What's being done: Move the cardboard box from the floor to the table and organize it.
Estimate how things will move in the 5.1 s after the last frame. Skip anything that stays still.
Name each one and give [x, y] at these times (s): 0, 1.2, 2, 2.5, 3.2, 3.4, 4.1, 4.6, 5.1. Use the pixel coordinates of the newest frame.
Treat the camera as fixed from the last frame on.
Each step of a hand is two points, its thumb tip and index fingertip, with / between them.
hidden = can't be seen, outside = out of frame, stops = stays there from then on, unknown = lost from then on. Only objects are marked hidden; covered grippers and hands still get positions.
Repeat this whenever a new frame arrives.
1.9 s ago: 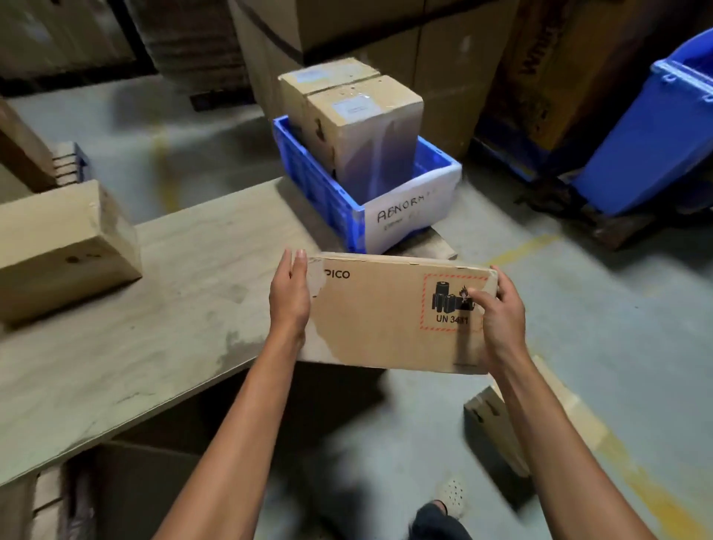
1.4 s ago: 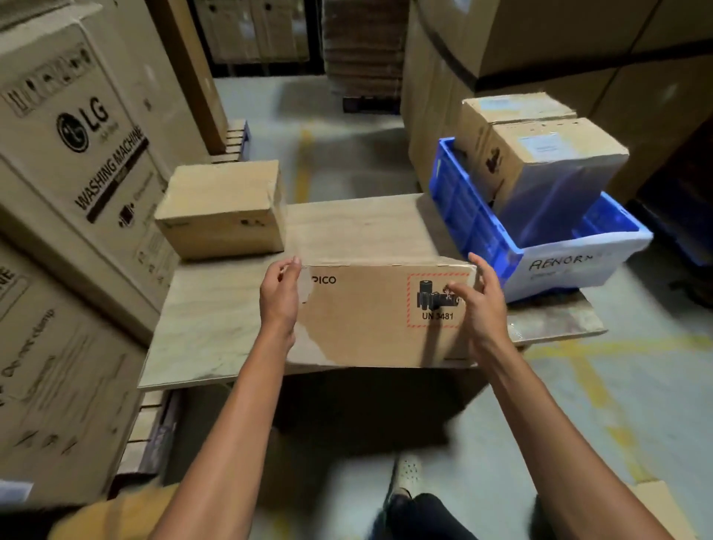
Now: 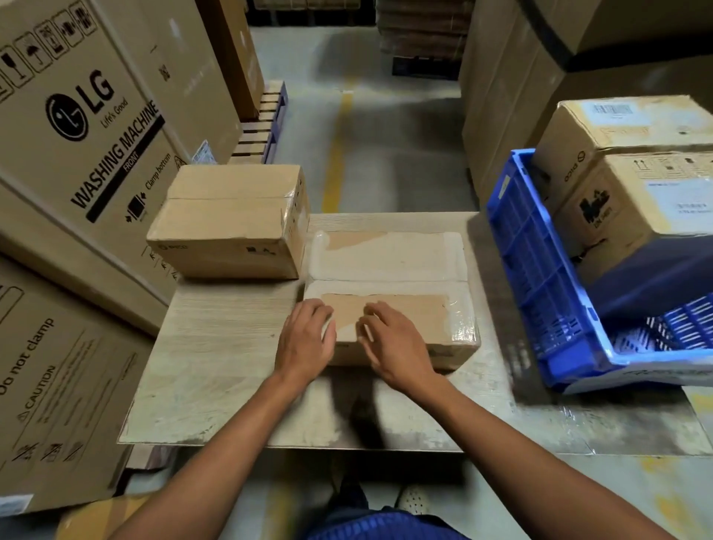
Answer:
PICO cardboard box with torn surface: [388, 296] [387, 292] [387, 292] [387, 292] [387, 292] [387, 292] [387, 292] [389, 292] [382, 268]
left hand: [328, 326]/[328, 313] [363, 265]/[360, 238] [380, 290]/[383, 269] [373, 315]/[386, 302] [425, 341]/[431, 326] [428, 326]/[435, 311] [419, 259]/[420, 240] [344, 244]/[330, 227] [321, 196]/[321, 200]
right hand: [363, 332]/[367, 327] [355, 278]/[367, 243] [388, 292]/[393, 278] [398, 313]/[399, 317] [433, 334]/[439, 311] [432, 318]/[440, 314] [427, 266]/[435, 257] [422, 253]/[442, 243] [440, 199]/[462, 191]

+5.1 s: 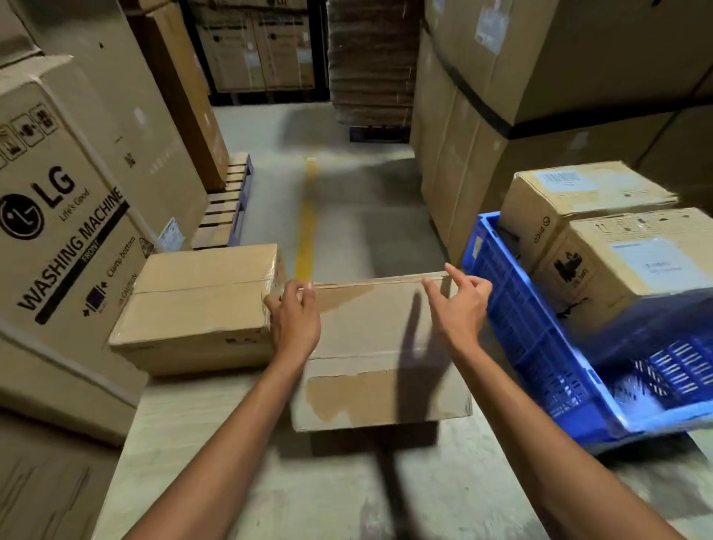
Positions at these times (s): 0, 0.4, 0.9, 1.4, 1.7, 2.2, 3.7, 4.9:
PICO cardboard box with torn surface: [379, 353] [366, 336] [372, 334] [374, 333] [374, 333] [374, 333] [374, 333] [388, 345]
left hand: [307, 284]/[306, 286] [302, 338]/[297, 328] [318, 355]/[319, 345] [324, 310]/[316, 296] [347, 304]/[346, 285] [366, 331]/[368, 321] [391, 297]/[385, 280] [331, 383]/[318, 381]
right hand: [429, 276]/[447, 265] [440, 319]/[446, 327] [331, 352]/[334, 345] [326, 327]/[330, 299] [348, 311]/[358, 289] [376, 322]/[380, 323] [404, 301]/[402, 284] [439, 367]/[450, 361]

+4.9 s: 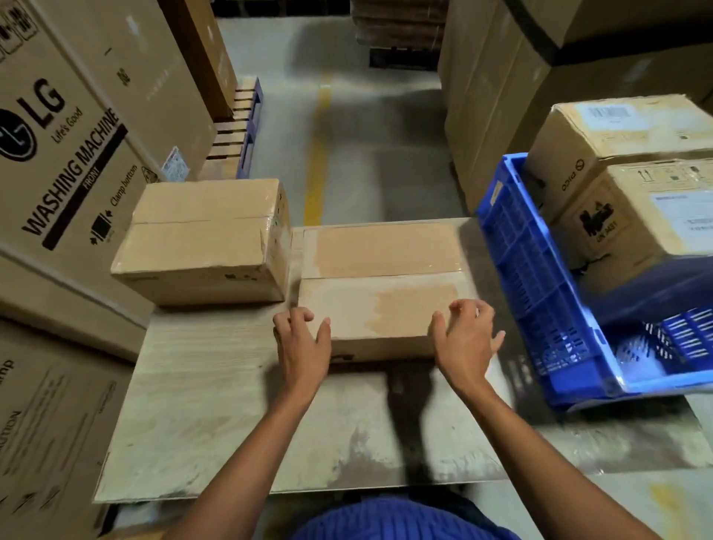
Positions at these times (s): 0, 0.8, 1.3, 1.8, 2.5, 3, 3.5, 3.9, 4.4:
left hand: [327, 324]/[314, 321] [340, 304]/[338, 274] [351, 266]/[346, 238] [383, 271]/[382, 250] [389, 302]/[386, 295] [423, 315]/[417, 322] [426, 268]/[425, 259] [410, 254]/[408, 243] [315, 245]/[285, 234]
right hand: [438, 316]/[450, 311] [344, 307]/[350, 283] [348, 277]/[365, 243] [384, 274]/[390, 263] [395, 312]/[391, 307] [429, 322]/[437, 321] [424, 278]/[432, 270] [418, 265]/[426, 242] [423, 245]/[455, 234]

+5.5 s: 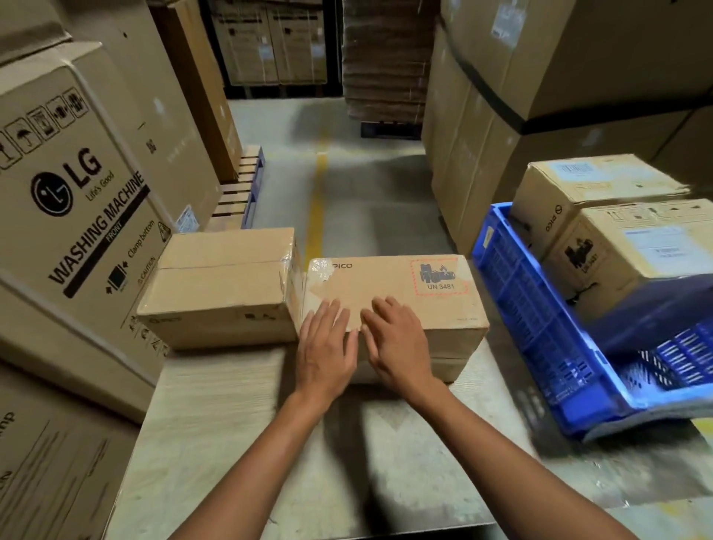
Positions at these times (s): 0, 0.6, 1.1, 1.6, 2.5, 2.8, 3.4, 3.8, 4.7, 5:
PICO cardboard box with torn surface: [393, 315] [391, 313] [391, 313] [391, 313] [391, 313] [390, 313] [399, 311] [394, 329] [395, 335] [395, 335]
left hand: [352, 330]/[347, 313] [350, 299]/[351, 280] [373, 286]/[370, 270] [395, 305]/[397, 296] [423, 294]/[420, 280] [398, 283]/[393, 277] [332, 281]/[311, 259] [330, 344]/[316, 349] [356, 341]/[354, 316] [361, 318]/[358, 307]
right hand: [367, 326]/[366, 313] [358, 307]/[366, 295] [375, 290]/[386, 266] [405, 307]/[402, 301] [430, 293]/[432, 275] [430, 284]/[443, 275] [441, 282]/[480, 248] [460, 341]/[475, 345] [362, 345]/[367, 325] [364, 325]/[374, 313]

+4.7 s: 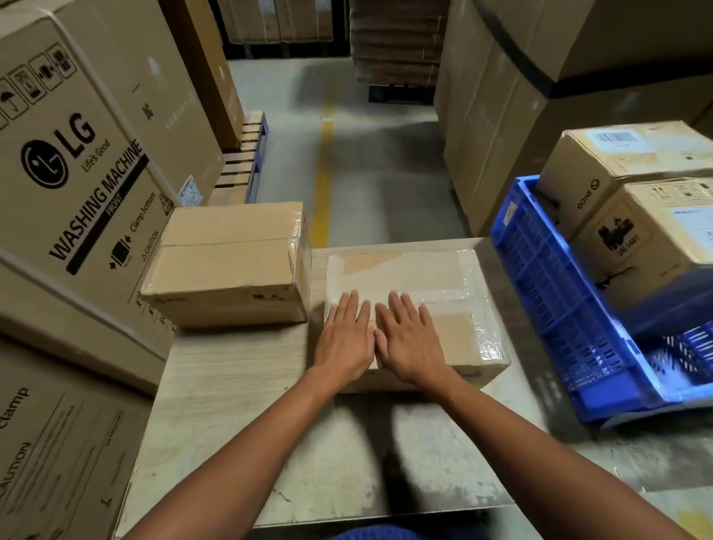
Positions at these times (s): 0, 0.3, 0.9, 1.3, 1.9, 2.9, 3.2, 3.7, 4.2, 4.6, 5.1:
PICO cardboard box with torn surface: [410, 318] [410, 318] [410, 318] [410, 318] [410, 318] [375, 297] [389, 294] [418, 289] stops
left hand: [371, 324]/[368, 298] [376, 300]/[372, 289] [408, 322]/[410, 300] [429, 340]/[421, 310] [441, 309]/[446, 282] [385, 234]/[362, 236] [385, 232]/[367, 235] [402, 267]/[382, 226] [407, 295]/[409, 293] [419, 264]/[413, 234] [409, 233]/[409, 216]
right hand: [377, 329]/[381, 307] [379, 308]/[388, 295] [416, 317]/[422, 306] [438, 335]/[444, 310] [448, 310]/[458, 281] [396, 256]/[434, 233] [396, 247]/[437, 238] [431, 270]/[436, 258] [432, 290]/[437, 291] [426, 273]/[428, 260] [422, 244]/[424, 229]

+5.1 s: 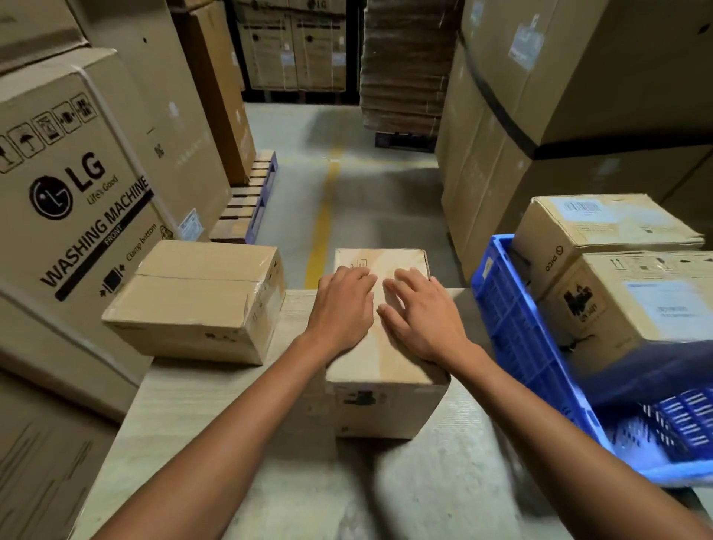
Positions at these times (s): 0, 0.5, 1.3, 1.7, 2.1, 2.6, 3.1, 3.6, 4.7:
PICO cardboard box with torn surface: [385, 340] [390, 336] [374, 367] [374, 363] [362, 325] [363, 339] [359, 340] [364, 341] [414, 343]
left hand: [372, 289]/[375, 272] [326, 290]/[362, 297] [300, 320]/[331, 334] [308, 287]/[349, 307] [291, 268]/[333, 276] [331, 338]/[325, 305] [344, 344]/[348, 336] [347, 308]/[348, 294] [418, 304]/[414, 276]
right hand: [382, 303]/[389, 286] [446, 285]/[412, 299] [441, 334]/[411, 347] [422, 298]/[384, 314] [428, 286]/[395, 294] [393, 340]/[406, 312] [368, 342]/[375, 342] [352, 313]/[371, 305] [443, 274]/[448, 288]

